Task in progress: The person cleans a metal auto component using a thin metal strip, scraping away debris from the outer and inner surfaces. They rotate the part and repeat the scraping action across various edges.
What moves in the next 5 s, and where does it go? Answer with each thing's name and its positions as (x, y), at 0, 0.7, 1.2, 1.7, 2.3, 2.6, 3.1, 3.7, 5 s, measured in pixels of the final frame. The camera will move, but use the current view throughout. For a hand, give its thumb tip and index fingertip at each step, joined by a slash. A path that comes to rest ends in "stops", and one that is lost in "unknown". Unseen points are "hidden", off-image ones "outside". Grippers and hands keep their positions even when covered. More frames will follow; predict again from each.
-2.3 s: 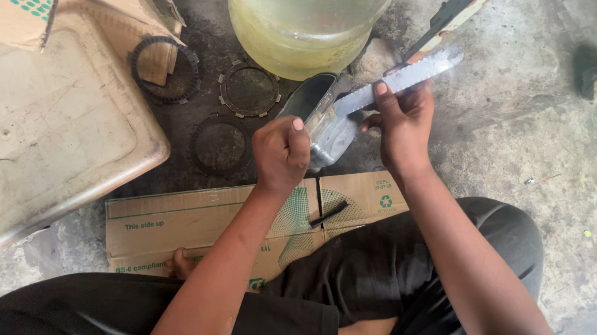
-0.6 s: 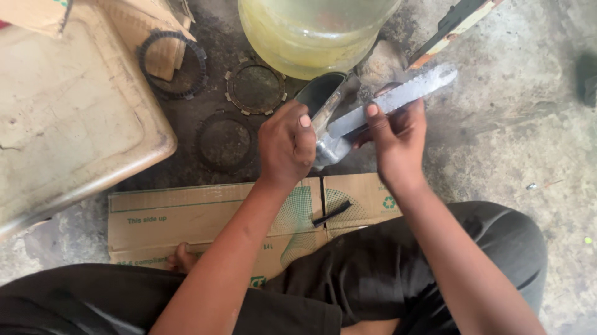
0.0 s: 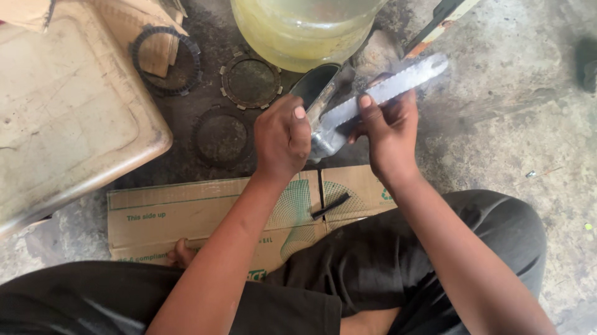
thin serrated metal strip: (384, 91) (384, 96) (403, 79) (381, 101) (378, 103) (375, 110) (402, 86) (397, 95) (424, 87)
left hand: (300, 105)/(297, 120) (299, 106)/(297, 121) (301, 112)/(297, 127) (299, 110)/(299, 122) (300, 107)/(301, 108) (300, 109)/(300, 120) (302, 110)/(298, 126) (304, 111)/(299, 128) (303, 111)/(296, 131)
right hand: (365, 96)/(381, 80) (364, 100)/(376, 86) (386, 79)/(395, 73) (363, 107)/(375, 92) (361, 107)/(372, 94) (358, 115)/(367, 102) (384, 88)/(395, 79) (381, 96)/(392, 87) (411, 82)/(418, 81)

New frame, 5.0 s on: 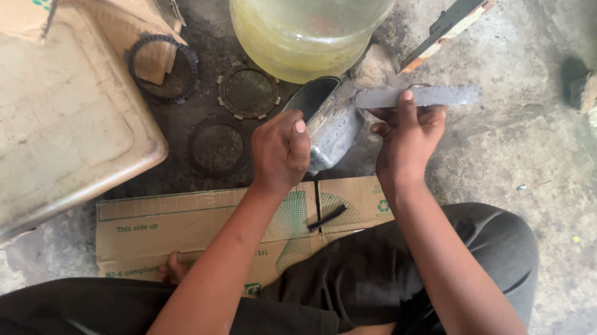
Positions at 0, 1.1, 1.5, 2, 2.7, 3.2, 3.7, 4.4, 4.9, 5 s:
thin serrated metal strip: (419, 96) (412, 92) (407, 86) (396, 96) (401, 95) (406, 96) (398, 102) (411, 79) (423, 72) (394, 87)
right hand: (406, 91)/(413, 90) (386, 94)/(403, 81) (389, 86)/(400, 79) (379, 95)/(389, 86) (386, 92)/(395, 88) (390, 94)/(399, 88) (381, 101)/(393, 88) (395, 79)/(406, 69) (407, 72)/(404, 70) (377, 85)/(379, 81)

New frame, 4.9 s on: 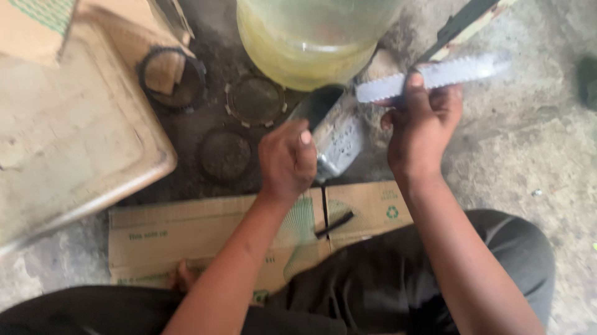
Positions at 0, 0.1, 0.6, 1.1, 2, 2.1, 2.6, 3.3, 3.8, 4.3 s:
thin serrated metal strip: (433, 77) (403, 93) (412, 85) (421, 83) (412, 84) (379, 108) (406, 82) (387, 103) (388, 115) (404, 94)
left hand: (306, 130)/(303, 140) (309, 127)/(300, 142) (306, 125)/(300, 140) (304, 128)/(303, 134) (303, 126)/(302, 137) (306, 125)/(308, 129) (290, 130)/(299, 124) (290, 124)/(301, 120) (295, 123)/(305, 127) (291, 122)/(302, 133)
right hand: (416, 77)/(413, 75) (385, 91)/(388, 87) (390, 87)/(395, 78) (404, 83)/(402, 80) (399, 85)/(399, 79) (361, 107)/(366, 102) (388, 84)/(386, 81) (369, 108)/(376, 100) (369, 119)/(378, 108) (387, 93)/(394, 89)

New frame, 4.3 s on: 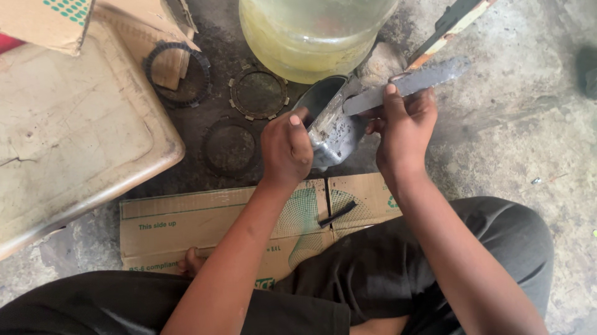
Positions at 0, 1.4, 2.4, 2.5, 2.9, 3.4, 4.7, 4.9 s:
thin serrated metal strip: (406, 86) (388, 101) (384, 107) (398, 87) (409, 73) (393, 82) (386, 99) (380, 105)
left hand: (295, 115)/(306, 126) (294, 118)/(305, 116) (293, 116)/(303, 112) (294, 117)/(304, 113) (296, 121)/(306, 116) stops
right hand: (389, 85)/(396, 81) (372, 103)/(379, 94) (364, 109)/(375, 98) (377, 90)/(384, 85) (388, 75)/(397, 71) (372, 89)/(377, 82) (369, 105)/(372, 101) (377, 101)/(369, 101)

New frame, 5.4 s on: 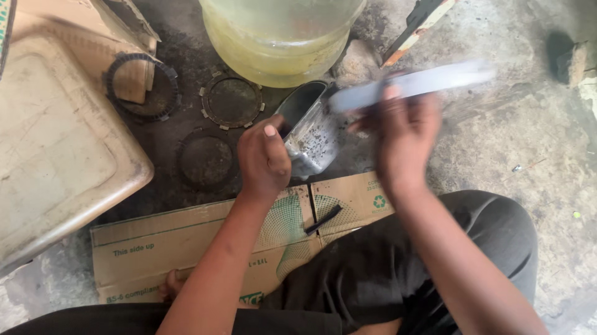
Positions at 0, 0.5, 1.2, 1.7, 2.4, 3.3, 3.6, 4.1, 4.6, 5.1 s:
silver metal engine cover: (307, 129) (311, 129) (314, 131) (310, 128) (306, 130) (320, 126) (314, 129) stops
thin serrated metal strip: (411, 87) (395, 88) (390, 83) (408, 82) (384, 98) (308, 200) (322, 180) (388, 109) (382, 101) (387, 96)
left hand: (271, 127)/(284, 122) (274, 123)/(285, 134) (273, 125)/(288, 128) (272, 124)/(288, 126) (271, 123)/(285, 138) (274, 127)/(287, 135) (276, 127)/(290, 127) (279, 125)/(292, 123) (277, 124)/(292, 134) (276, 125)/(290, 123)
right hand: (394, 87)/(390, 81) (362, 91)/(370, 81) (382, 82)/(381, 77) (380, 90)/(382, 82) (352, 103)/(354, 93) (299, 169)/(298, 165) (321, 161)/(313, 154) (361, 119)/(365, 110) (357, 100)/(362, 96) (367, 106)/(367, 98)

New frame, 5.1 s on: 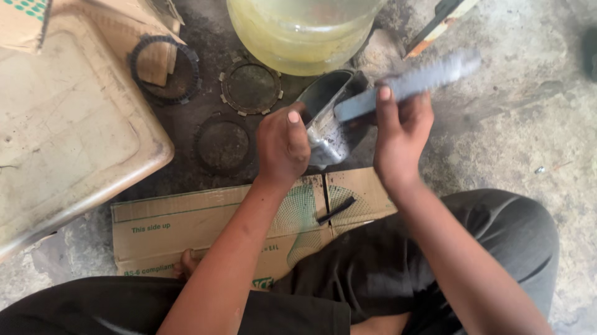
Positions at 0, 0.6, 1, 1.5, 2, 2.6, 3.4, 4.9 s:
thin serrated metal strip: (407, 87) (409, 89) (399, 100) (403, 91) (390, 110) (388, 117) (421, 84) (416, 89)
left hand: (294, 111)/(306, 111) (293, 114)/(306, 116) (291, 112)/(303, 126) (292, 114)/(303, 113) (294, 115)/(304, 128) (292, 121)/(309, 127) (351, 124)/(335, 147) (315, 143)/(312, 94)
right hand: (385, 96)/(385, 88) (387, 93)/(385, 85) (373, 103)/(376, 98) (378, 96)/(379, 90) (365, 115)/(368, 105) (366, 119)/(365, 113) (404, 89)/(394, 83) (416, 87)/(382, 77)

